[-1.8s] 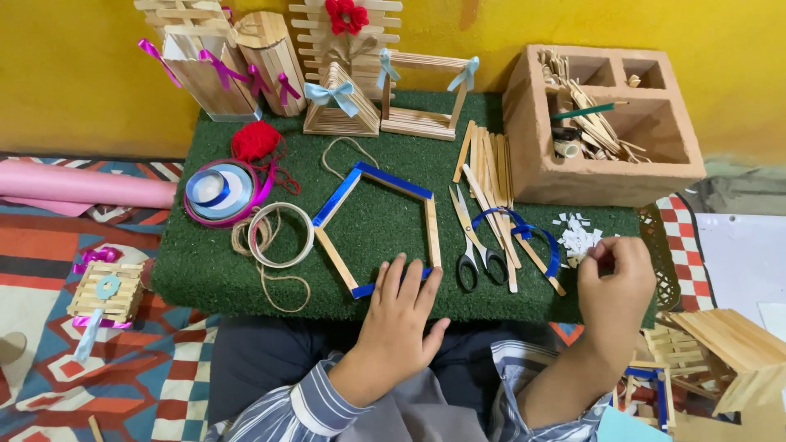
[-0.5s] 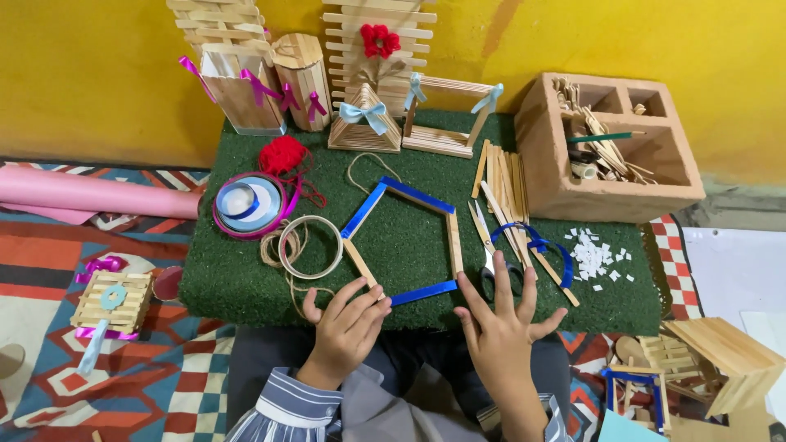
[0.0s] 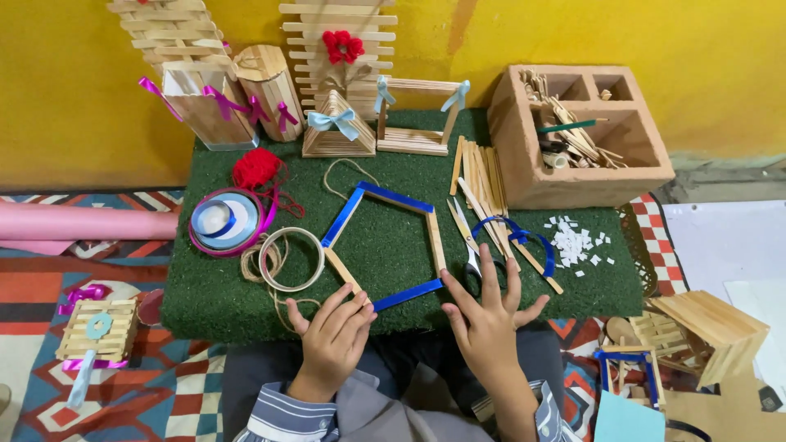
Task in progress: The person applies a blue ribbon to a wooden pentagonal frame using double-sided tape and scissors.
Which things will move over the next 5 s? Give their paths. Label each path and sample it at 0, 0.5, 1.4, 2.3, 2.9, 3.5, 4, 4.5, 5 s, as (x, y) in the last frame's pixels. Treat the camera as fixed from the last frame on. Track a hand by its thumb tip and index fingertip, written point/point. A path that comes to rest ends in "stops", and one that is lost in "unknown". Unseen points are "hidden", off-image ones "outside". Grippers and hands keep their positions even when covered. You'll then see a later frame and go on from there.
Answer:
wooden pentagonal frame: (384, 247) (386, 245) (405, 250) stops
blue ribbon strip: (545, 244) (545, 246) (400, 320) (377, 289) stops
left hand: (371, 313)/(374, 307) (375, 313)/(377, 303) (390, 324)/(393, 311) (348, 273)/(350, 260) (348, 270)/(351, 260) (347, 273)/(344, 264) (340, 297)/(347, 265) (348, 287)/(345, 263) (369, 283)/(346, 267)
right hand: (441, 302)/(444, 272) (533, 246)/(538, 231) (406, 333)/(407, 325) (412, 321)/(405, 311) (420, 316)/(412, 309) stops

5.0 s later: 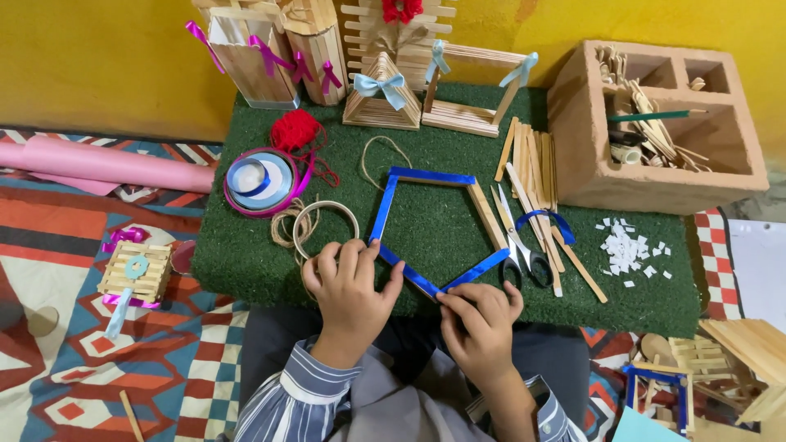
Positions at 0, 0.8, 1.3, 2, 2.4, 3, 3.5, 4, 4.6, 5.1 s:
blue ribbon strip: (409, 273) (408, 273) (405, 275) (409, 285) (453, 288) (462, 232) (440, 329) (410, 286) (412, 296) (417, 337)
white double-sided tape roll: (327, 230) (327, 230) (327, 230) (327, 230) (323, 233) (364, 255) (415, 272) (448, 291) (445, 294) (415, 279)
left hand: (396, 263)/(375, 243) (406, 271)/(375, 246) (376, 263)/(372, 245) (375, 262)/(376, 254) (350, 263)/(348, 239) (348, 279)/(345, 252) (456, 346)/(462, 311) (451, 312)/(454, 312) (399, 287)/(428, 300) (472, 334)/(475, 322)
right hand: (444, 309)/(441, 299) (450, 309)/(439, 300) (445, 312)/(437, 301) (444, 314)/(444, 307) (487, 290)/(488, 281) (499, 228)/(498, 222) (474, 322)/(467, 328) (498, 333)/(493, 292) (454, 310)/(459, 290) (464, 332)/(464, 324)

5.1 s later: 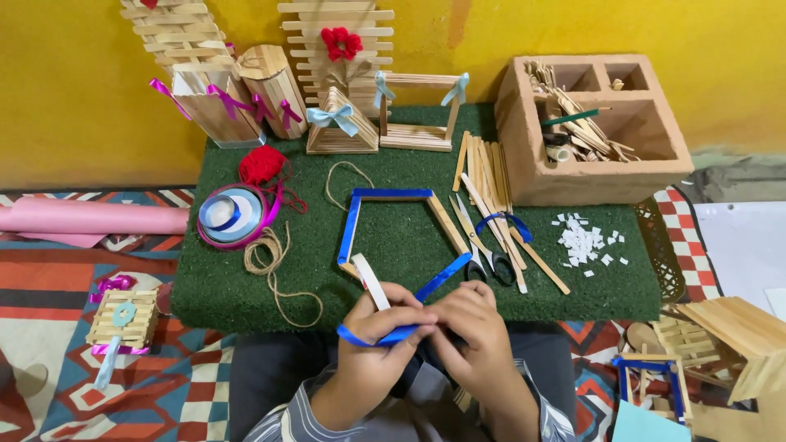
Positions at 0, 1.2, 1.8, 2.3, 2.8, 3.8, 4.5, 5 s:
blue ribbon strip: (381, 340) (341, 319) (369, 315) (376, 320) (376, 321) (363, 315) (352, 327) (380, 335)
white double-sided tape roll: (371, 285) (334, 259) (365, 253) (385, 260) (387, 260) (367, 257) (352, 269) (377, 281)
black-handled scissors: (476, 242) (475, 275) (441, 329) (446, 318) (446, 318) (495, 273) (489, 246) (490, 243)
left hand: (432, 332)/(432, 319) (385, 285)/(374, 288) (417, 289)/(402, 289) (428, 296)/(413, 295) (428, 299)/(414, 296) (413, 291)/(402, 284) (401, 305)/(388, 300) (426, 323)/(420, 315)
right hand: (425, 331)/(424, 323) (485, 306)/(476, 267) (416, 361)/(415, 301) (424, 357)/(422, 309) (419, 359)/(418, 305) (464, 290)/(508, 269) (489, 289)/(501, 284) (443, 332)/(441, 322)

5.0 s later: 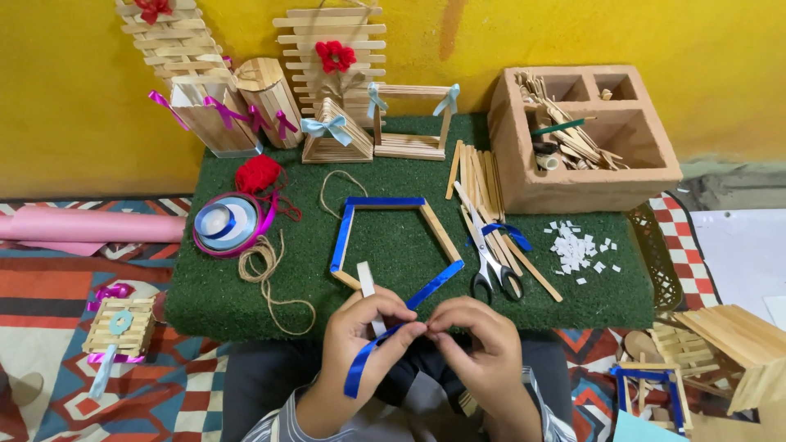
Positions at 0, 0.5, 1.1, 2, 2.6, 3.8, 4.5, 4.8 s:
wooden pentagonal frame: (393, 254) (393, 254) (372, 235) stops
blue ribbon strip: (372, 344) (461, 279) (435, 292) (439, 285) stops
white double-sided tape roll: (370, 290) (315, 286) (292, 289) (348, 300) (375, 298) (385, 279) (398, 285) (417, 284)
black-handled scissors: (485, 254) (485, 254) (485, 254) (485, 254) (494, 256) (465, 311) (494, 309) (495, 308)
left hand: (419, 331)/(412, 324) (361, 309)/(362, 276) (358, 300)/(358, 276) (367, 339)/(354, 284) (422, 336)/(436, 307) (402, 315)/(394, 254) (428, 327)/(426, 277) (417, 313)/(422, 291)
right hand: (435, 341)/(433, 331) (496, 275)/(494, 268) (455, 287)/(451, 278) (513, 266)/(513, 256) (506, 293)/(507, 262) (436, 342)/(458, 286) (440, 329)/(461, 299) (438, 332)/(463, 290)

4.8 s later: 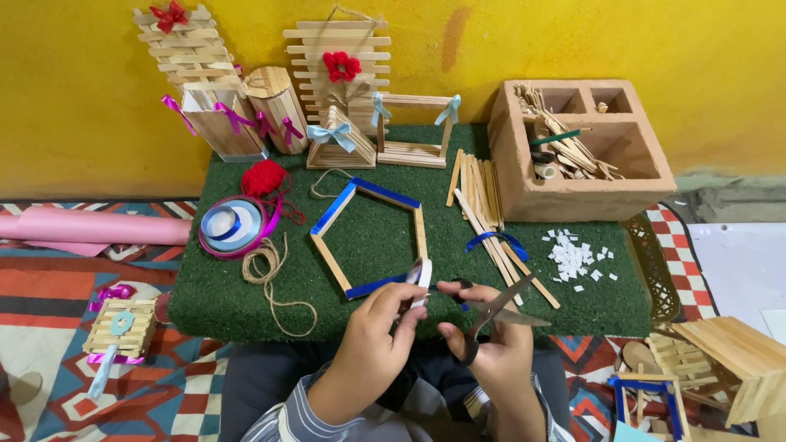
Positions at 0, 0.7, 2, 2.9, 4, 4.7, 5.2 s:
blue ribbon strip: (440, 290) (440, 290) (440, 290) (429, 283) (397, 312) (397, 334) (401, 336)
white double-sided tape roll: (418, 286) (394, 318) (391, 328) (438, 348) (380, 292) (388, 296) (392, 299)
black-handled scissors: (493, 311) (442, 325) (476, 274) (467, 267) stops
left hand: (417, 315)/(422, 294) (398, 336)/(408, 315) (390, 327)/(396, 296) (430, 356)/(439, 304) (411, 314)/(412, 311) (423, 323)/(417, 315) (424, 323)/(420, 316)
right hand: (437, 334)/(461, 293) (469, 360)/(453, 319) (463, 303)/(494, 289) (438, 313)/(442, 305) (434, 336)/(463, 278) (442, 331)/(443, 323) (440, 328)/(447, 298)

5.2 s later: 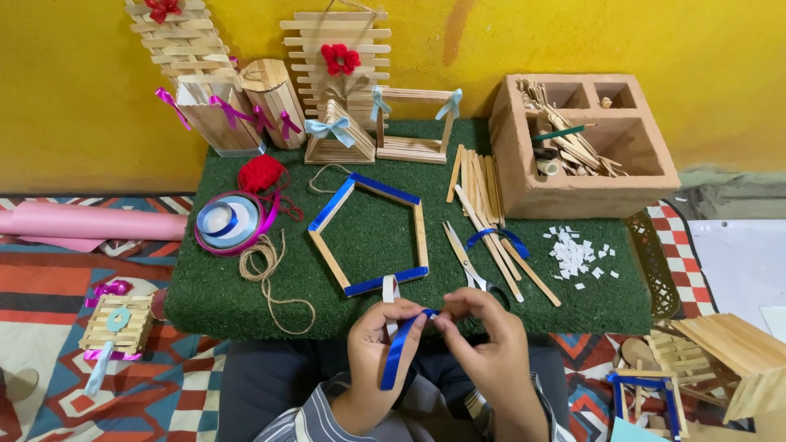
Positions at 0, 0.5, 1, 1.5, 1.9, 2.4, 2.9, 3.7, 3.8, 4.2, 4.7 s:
blue ribbon strip: (400, 336) (402, 337) (390, 333) (385, 330) (435, 282) (441, 274) stops
white double-sided tape roll: (391, 298) (393, 299) (399, 298) (395, 298) (368, 307) (396, 295) (398, 293) (399, 307) (396, 306) (397, 309) (399, 318)
black-handled scissors: (468, 266) (468, 266) (468, 266) (468, 266) (468, 266) (468, 266) (468, 266) (485, 274) (483, 271) (486, 297) (447, 333)
left hand: (424, 323)/(419, 315) (426, 324)/(422, 317) (422, 318)/(419, 312) (424, 322)/(419, 307) (384, 304)/(382, 293) (413, 333)/(400, 275) (408, 332)/(417, 293) (402, 321)/(404, 290) (401, 319)/(401, 285) (401, 316)/(404, 283) (403, 338)/(414, 309)
right hand: (439, 327)/(446, 298) (441, 327)/(451, 306) (441, 321)/(446, 322) (436, 324)/(437, 314) (472, 298)/(466, 290) (448, 313)/(441, 290) (458, 305)/(459, 277) (514, 311)/(510, 285) (513, 313)/(510, 271) (492, 320)/(486, 278) (455, 389)/(452, 336)

